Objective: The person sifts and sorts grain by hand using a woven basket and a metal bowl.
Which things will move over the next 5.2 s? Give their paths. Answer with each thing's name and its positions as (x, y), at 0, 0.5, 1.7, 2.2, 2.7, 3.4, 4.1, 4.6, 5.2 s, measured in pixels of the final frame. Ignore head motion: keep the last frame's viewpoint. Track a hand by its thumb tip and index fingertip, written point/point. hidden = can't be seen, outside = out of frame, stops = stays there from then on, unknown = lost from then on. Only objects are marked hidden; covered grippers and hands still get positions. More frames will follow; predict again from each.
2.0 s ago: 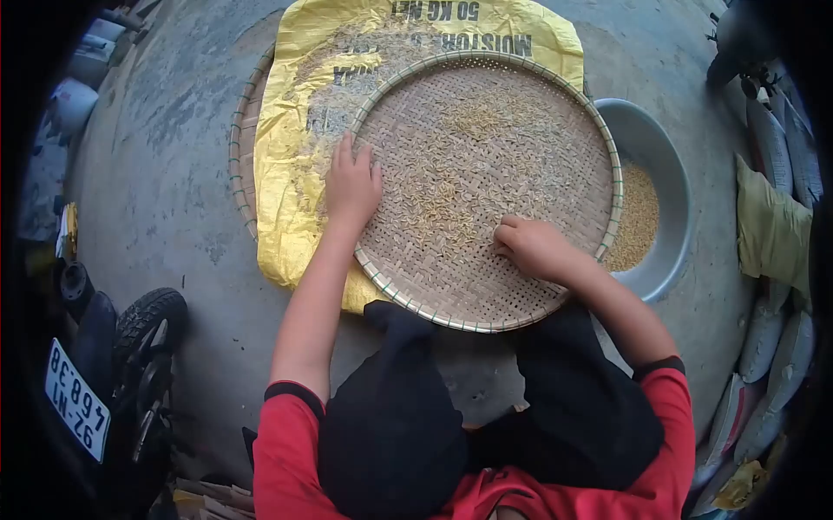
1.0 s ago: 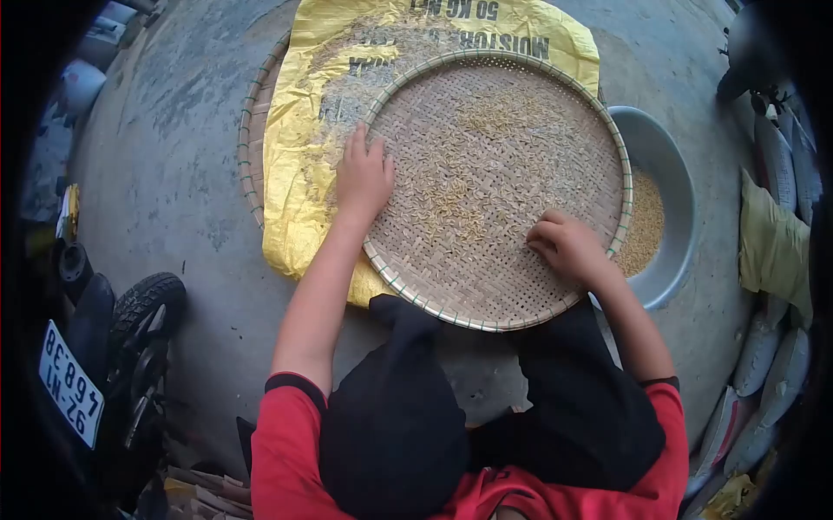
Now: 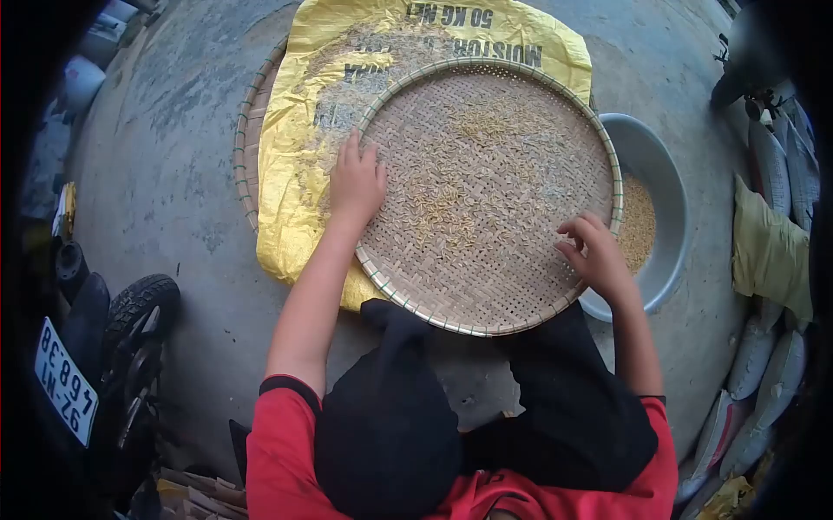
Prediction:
left hand: (380, 165)/(372, 144) (380, 165)/(372, 144) (381, 164)/(373, 145) (380, 166)/(371, 145) (377, 162)/(369, 142) (386, 141)/(376, 139) (389, 137)/(387, 133) (491, 90)/(495, 78) (378, 166)/(366, 163)
right hand: (565, 240)/(570, 229) (528, 242)/(532, 235) (531, 240)/(535, 235) (566, 222)/(574, 218) (599, 205)/(619, 188) (602, 205)/(612, 189) stops

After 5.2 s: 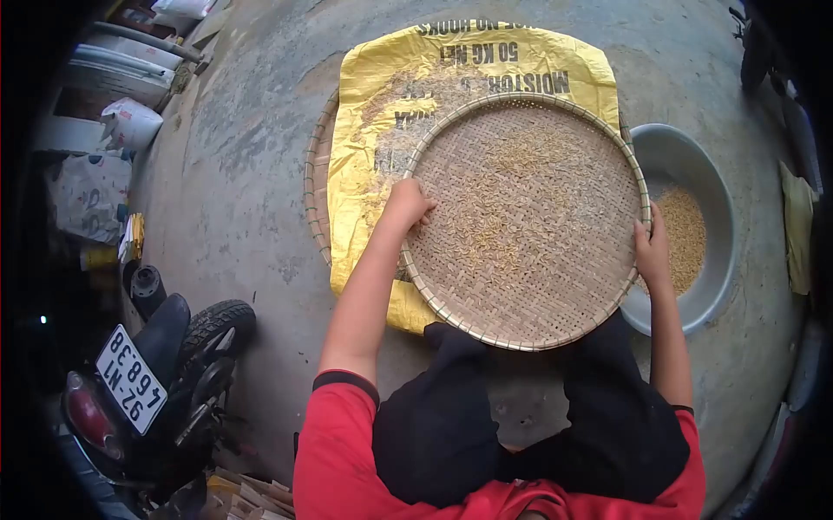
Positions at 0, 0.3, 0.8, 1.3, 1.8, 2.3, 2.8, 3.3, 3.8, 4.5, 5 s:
left hand: (434, 204)/(423, 202) (434, 204)/(426, 210) (464, 165)/(461, 155) (443, 204)/(438, 197) (446, 199)/(440, 193) (514, 145)/(517, 126) (437, 211)/(428, 212) (596, 158)/(610, 152) (441, 218)/(440, 210) (446, 209)/(441, 204) (472, 174)/(471, 165)

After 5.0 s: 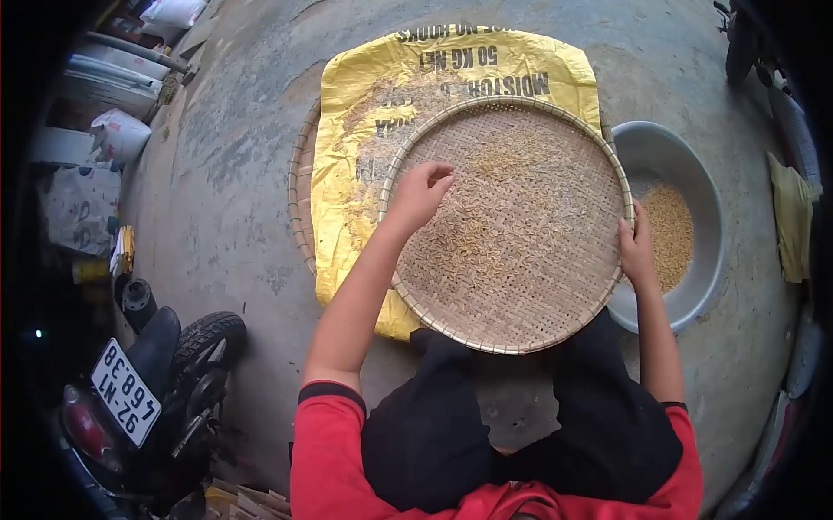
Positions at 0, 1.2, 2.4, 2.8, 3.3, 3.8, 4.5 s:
left hand: (451, 180)/(450, 171) (471, 196)/(468, 198) (455, 225)/(447, 217) (453, 220)/(447, 216) (449, 217)/(447, 216) (455, 214)/(448, 214) (450, 219)/(446, 213)

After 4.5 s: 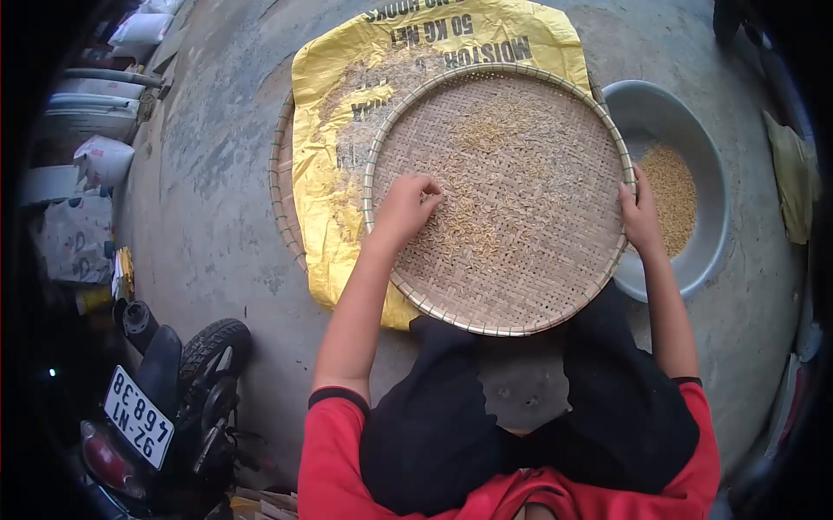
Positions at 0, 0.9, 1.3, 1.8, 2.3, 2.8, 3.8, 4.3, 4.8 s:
left hand: (438, 198)/(434, 193) (443, 203)/(440, 197) (451, 192)/(445, 192) (483, 147)/(485, 135) (445, 197)/(440, 191) (443, 195)/(437, 191) (434, 167)/(434, 154) (431, 188)/(421, 177) (436, 185)/(427, 180)

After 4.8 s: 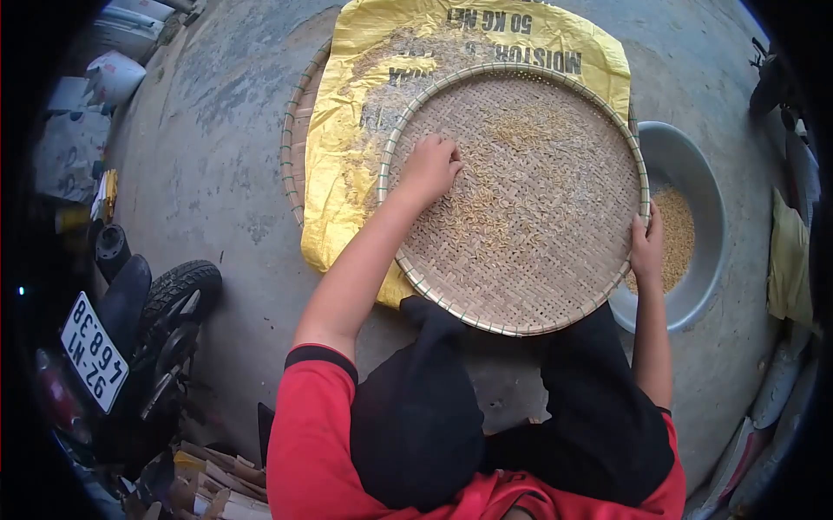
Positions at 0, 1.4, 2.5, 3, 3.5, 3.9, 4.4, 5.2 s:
left hand: (459, 168)/(452, 161) (443, 161)/(437, 153) (574, 139)/(576, 123) (426, 141)/(425, 138) (435, 144)/(431, 140) (440, 135)/(434, 133) (437, 136)/(431, 137) (543, 95)/(551, 92)

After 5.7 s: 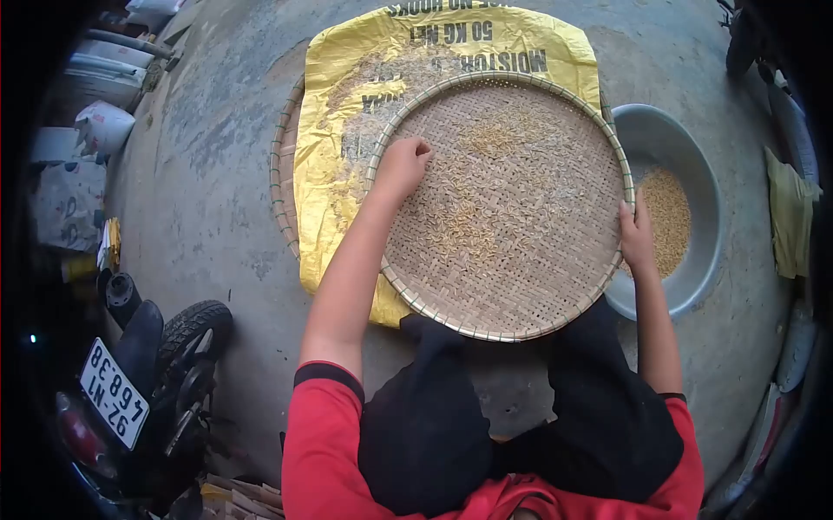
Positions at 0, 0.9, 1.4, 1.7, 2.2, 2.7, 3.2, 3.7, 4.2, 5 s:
left hand: (431, 157)/(425, 151) (422, 155)/(417, 154) (497, 146)/(492, 124) (415, 162)/(411, 154) (427, 163)/(422, 164) (425, 162)/(418, 160) (425, 162)/(418, 159) (426, 158)/(419, 157) (418, 157)/(414, 154) (433, 165)/(426, 163)

